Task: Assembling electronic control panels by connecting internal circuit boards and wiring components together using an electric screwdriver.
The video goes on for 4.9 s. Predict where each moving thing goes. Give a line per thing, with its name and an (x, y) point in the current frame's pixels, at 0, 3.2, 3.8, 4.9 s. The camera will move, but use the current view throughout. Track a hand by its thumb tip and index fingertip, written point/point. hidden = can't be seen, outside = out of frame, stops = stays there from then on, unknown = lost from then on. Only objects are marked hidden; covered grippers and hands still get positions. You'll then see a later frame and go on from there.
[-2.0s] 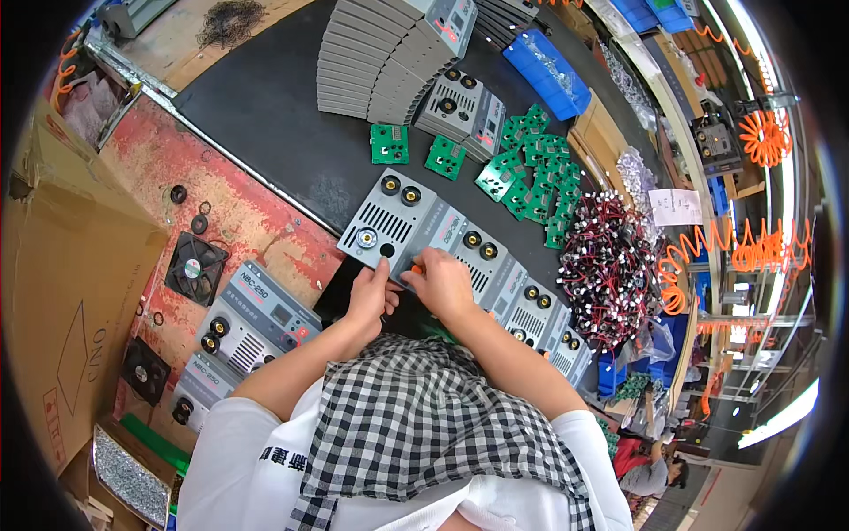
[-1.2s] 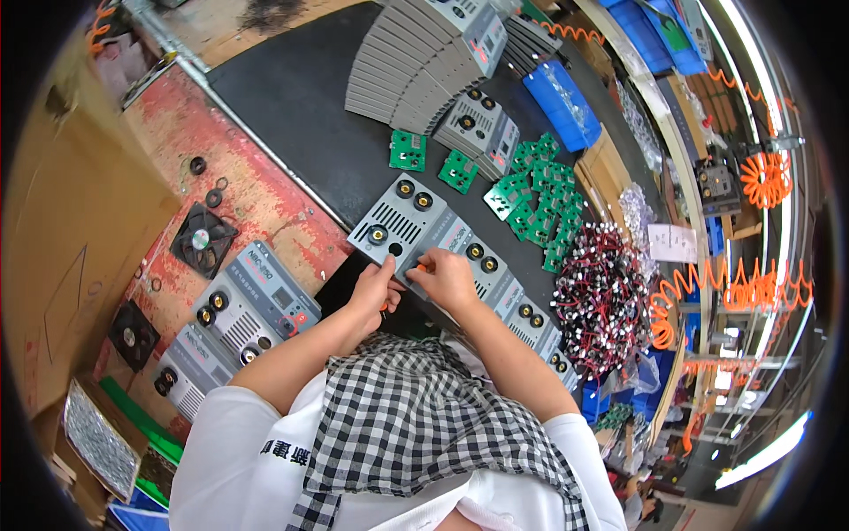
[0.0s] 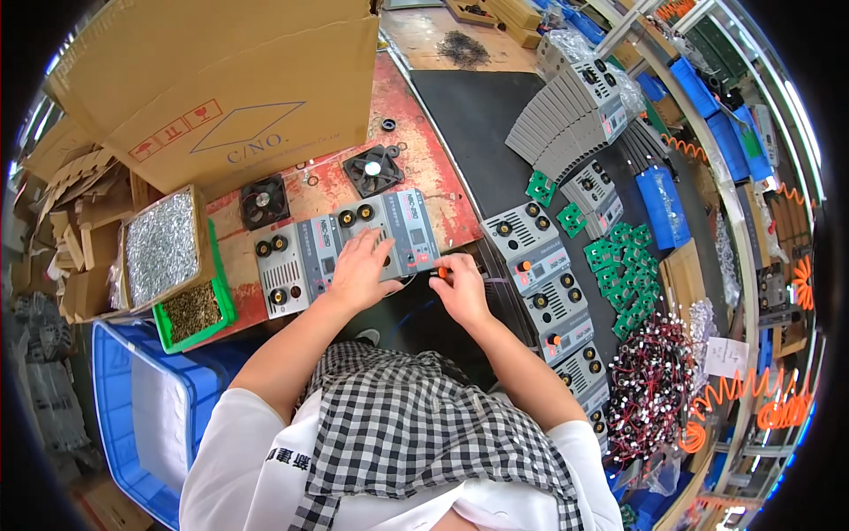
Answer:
orange control knob: (442, 272) (412, 256) stops
left hand: (394, 280)/(390, 241) (496, 392)/(513, 384) (491, 404)/(501, 393) (476, 409)/(474, 395)

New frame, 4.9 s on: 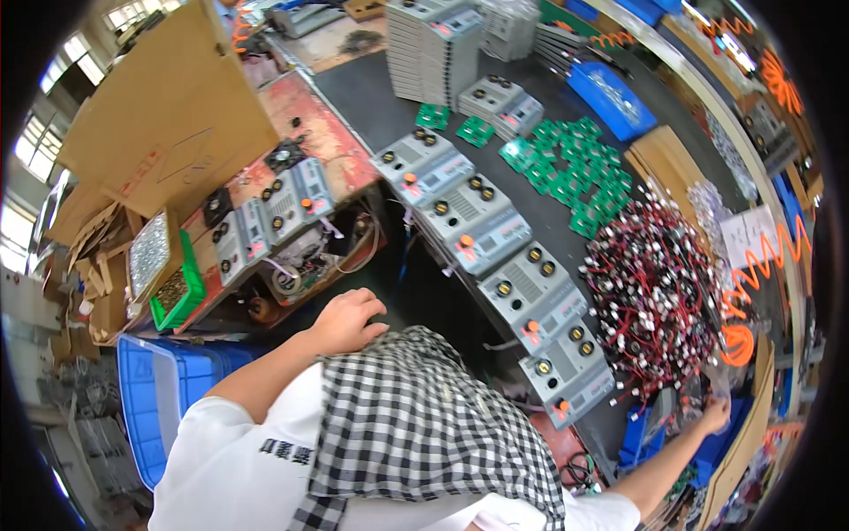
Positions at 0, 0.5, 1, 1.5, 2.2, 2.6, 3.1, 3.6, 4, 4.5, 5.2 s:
orange control knob: hidden hidden (247, 262) (249, 258) (250, 252) (245, 255) (247, 253) (246, 253) (246, 254) (266, 254) (266, 254)
left hand: (379, 329)/(376, 315) (300, 267)/(305, 264) (246, 261)/(259, 262) (230, 251)/(245, 250) (242, 287)/(232, 252) (243, 286)/(234, 253) (242, 285)/(234, 253) (245, 286)/(235, 255) (227, 284)/(216, 255) (167, 277)/(165, 265) (137, 265)/(142, 262)
right hand: (723, 394)/(726, 391) (430, 285)/(430, 250) (246, 274)/(248, 253) (227, 256)/(219, 239) (252, 258)/(252, 249) (248, 261)/(250, 254) (249, 261)/(250, 253) (257, 267)/(256, 259) (254, 259)/(254, 247) (370, 327)/(375, 323) (407, 333)/(410, 329)

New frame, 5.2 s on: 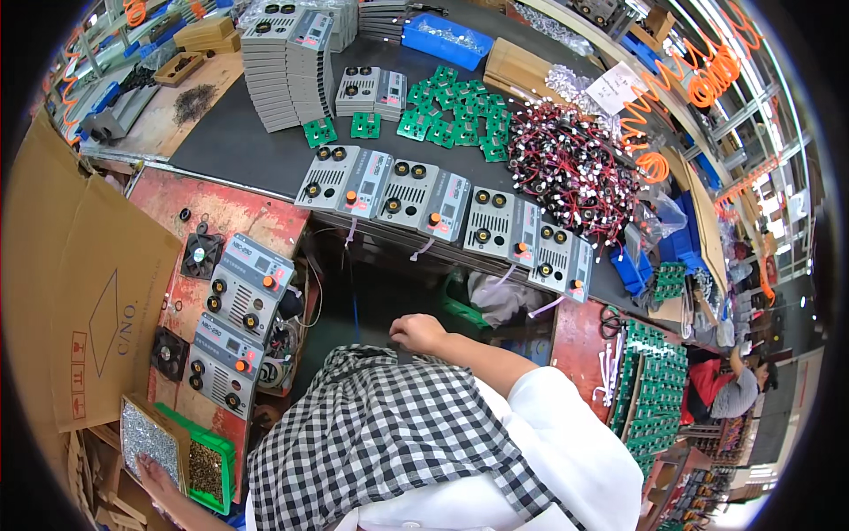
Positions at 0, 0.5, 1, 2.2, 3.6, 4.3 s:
left hand: (136, 458)/(137, 451) (147, 405)/(163, 425) (312, 370)/(322, 371) (461, 281)/(455, 289) (434, 265)/(427, 287) (412, 262)/(414, 280)
right hand: (398, 338)/(397, 333) (429, 335)/(431, 333) (431, 341)/(433, 341) (543, 476)/(535, 472) (584, 412)/(586, 415) (590, 364)/(587, 364)

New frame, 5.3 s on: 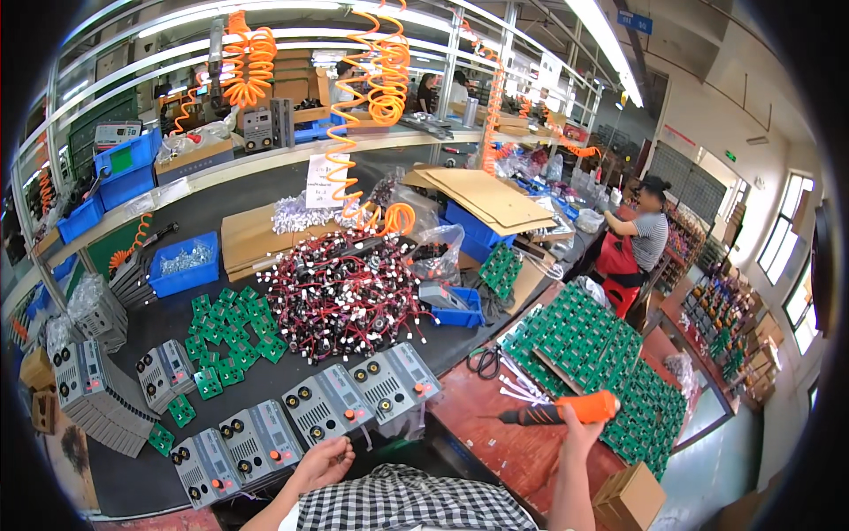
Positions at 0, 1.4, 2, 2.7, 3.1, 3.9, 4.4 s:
orange and black electric screwdriver: (564, 412) (528, 373) (510, 366) (501, 351) (509, 337) (462, 315) (451, 311)
handful of silver screws: hidden (394, 434) hidden hidden (357, 437) (400, 443) (389, 443)
round socket with red and black wires: hidden hidden (327, 290) (277, 268) (360, 410) (396, 425) (397, 427)
left hand: (342, 440)/(349, 441) (400, 410)/(402, 424) (332, 299)/(330, 289) (290, 276)/(288, 266) (362, 412)/(371, 412) (396, 431)/(400, 428) (404, 433)/(405, 429)
right hand: (571, 409)/(600, 395) (515, 381)/(529, 339) (495, 365)/(520, 328) (490, 350)/(514, 315) (507, 337)/(520, 297) (452, 316)/(457, 287) (444, 311)/(449, 281)

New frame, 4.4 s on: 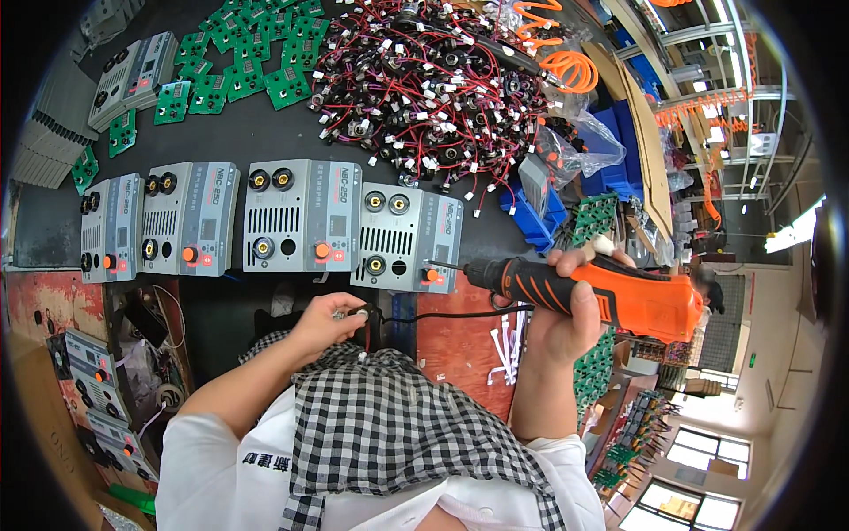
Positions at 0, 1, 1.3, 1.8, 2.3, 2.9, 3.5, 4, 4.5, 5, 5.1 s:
orange and black electric screwdriver: (590, 293) (526, 254) (488, 246) (565, 305) (574, 333) (566, 331) (530, 301) (477, 325) (583, 347) (593, 361) (592, 360)
handful of silver screws: (338, 315) hidden hidden hidden (386, 309) (375, 317) (377, 302) (382, 299) (373, 281) (360, 255) (353, 250)
round socket with red and black wires: (362, 312) (397, 266) stops
left hand: (365, 317)/(369, 309) (391, 283)/(398, 269) (398, 281)/(409, 265) (386, 309)/(387, 311) (400, 285)/(402, 292) (391, 292)/(394, 306) (386, 279)/(396, 283) (393, 278)/(397, 273) (386, 303)/(397, 304) (375, 256)/(375, 255) (370, 251)/(373, 251)
right hand: (585, 287)/(620, 247) (470, 252)/(516, 208) (440, 245)/(473, 204) (554, 315)/(588, 258) (566, 340)/(606, 289) (557, 342)/(597, 286) (475, 300)/(529, 259) (408, 311)/(441, 270) (585, 357)/(624, 305) (595, 373)/(638, 318) (596, 372)/(640, 320)

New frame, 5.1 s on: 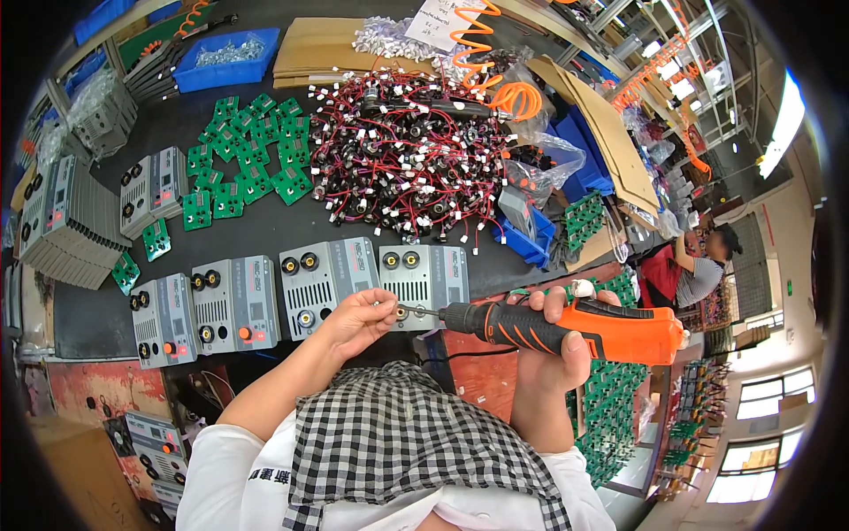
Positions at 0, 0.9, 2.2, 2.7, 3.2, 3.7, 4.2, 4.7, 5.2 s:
orange and black electric screwdriver: (568, 329) (564, 338) (531, 298) (426, 271) (405, 263) (359, 292) (362, 290) (348, 292) (312, 296)
round socket with red and black wires: hidden (389, 186) (242, 351) (309, 362) (341, 339) (336, 337) (332, 334) stops
left hand: (390, 301)/(392, 302) (394, 200)/(393, 192) (250, 354)/(254, 351) (313, 361)/(311, 361) (340, 338)/(344, 338) (341, 351)/(341, 339) (323, 340)/(328, 329) (325, 341)/(332, 332) (323, 336)/(327, 325)
right hand: (571, 337)/(601, 287) (563, 345)/(604, 307) (542, 301)/(555, 243) (405, 269)/(431, 218) (376, 266)/(403, 218) (325, 313)/(342, 260) (337, 300)/(359, 241) (321, 311)/(332, 253) (284, 337)/(272, 287)

